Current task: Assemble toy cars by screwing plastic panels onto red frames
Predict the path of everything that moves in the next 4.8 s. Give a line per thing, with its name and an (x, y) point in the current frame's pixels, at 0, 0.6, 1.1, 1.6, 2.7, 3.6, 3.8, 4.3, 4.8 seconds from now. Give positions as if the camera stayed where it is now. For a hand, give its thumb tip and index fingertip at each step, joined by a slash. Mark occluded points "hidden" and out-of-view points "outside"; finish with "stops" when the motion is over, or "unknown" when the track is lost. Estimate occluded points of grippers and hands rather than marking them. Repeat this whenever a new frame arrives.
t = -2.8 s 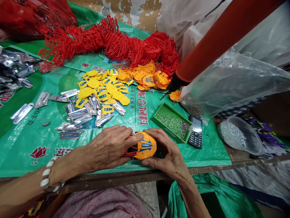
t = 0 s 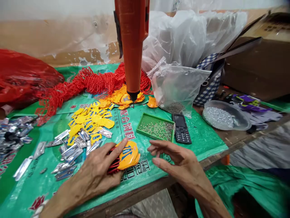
toy car with red frame and orange hood: (121, 157) (123, 158) (129, 156) (134, 155) stops
orange electric screwdriver: (133, 36) (142, 24) (154, 53) (192, 49) (199, 61) (194, 62) (193, 62) (194, 63) (193, 67)
right hand: (150, 158)/(146, 142) (120, 56)/(129, 44) (121, 66)/(148, 79) (150, 81)/(164, 87) (154, 91)/(162, 87) (151, 91)/(161, 87) (151, 91)/(160, 90) (152, 90)/(160, 86) (151, 91)/(162, 83)

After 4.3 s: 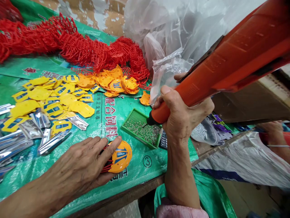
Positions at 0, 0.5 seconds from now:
orange electric screwdriver: (224, 68) (220, 72)
right hand: (162, 84)/(171, 83) (160, 85)/(176, 80)

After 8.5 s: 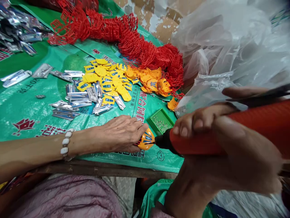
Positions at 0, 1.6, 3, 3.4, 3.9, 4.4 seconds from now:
toy car with red frame and orange hood: (141, 139) (133, 139) (129, 141) (125, 144) (122, 138) (123, 138)
yellow roof panel with blue marking: hidden hidden (126, 103) (118, 138) (120, 137) (116, 134)
left hand: (140, 148)/(143, 130) (128, 148)/(126, 131) (124, 150)/(123, 132) (127, 148)/(132, 113) (122, 146)/(130, 114) (123, 146)/(129, 112)

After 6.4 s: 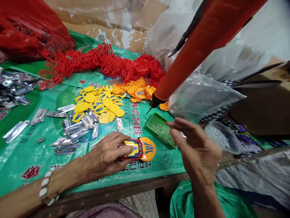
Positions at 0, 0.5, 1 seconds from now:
toy car with red frame and orange hood: (137, 150) (144, 150) (144, 149)
orange electric screwdriver: (204, 39) (200, 30) (225, 60)
yellow roof panel with blue marking: (131, 148) (139, 148) (139, 149)
left hand: (130, 155)/(132, 155) (135, 151)/(140, 152) (136, 151)/(143, 151)
right hand: (169, 130)/(173, 120) (169, 55)/(182, 39) (171, 85)/(178, 91)

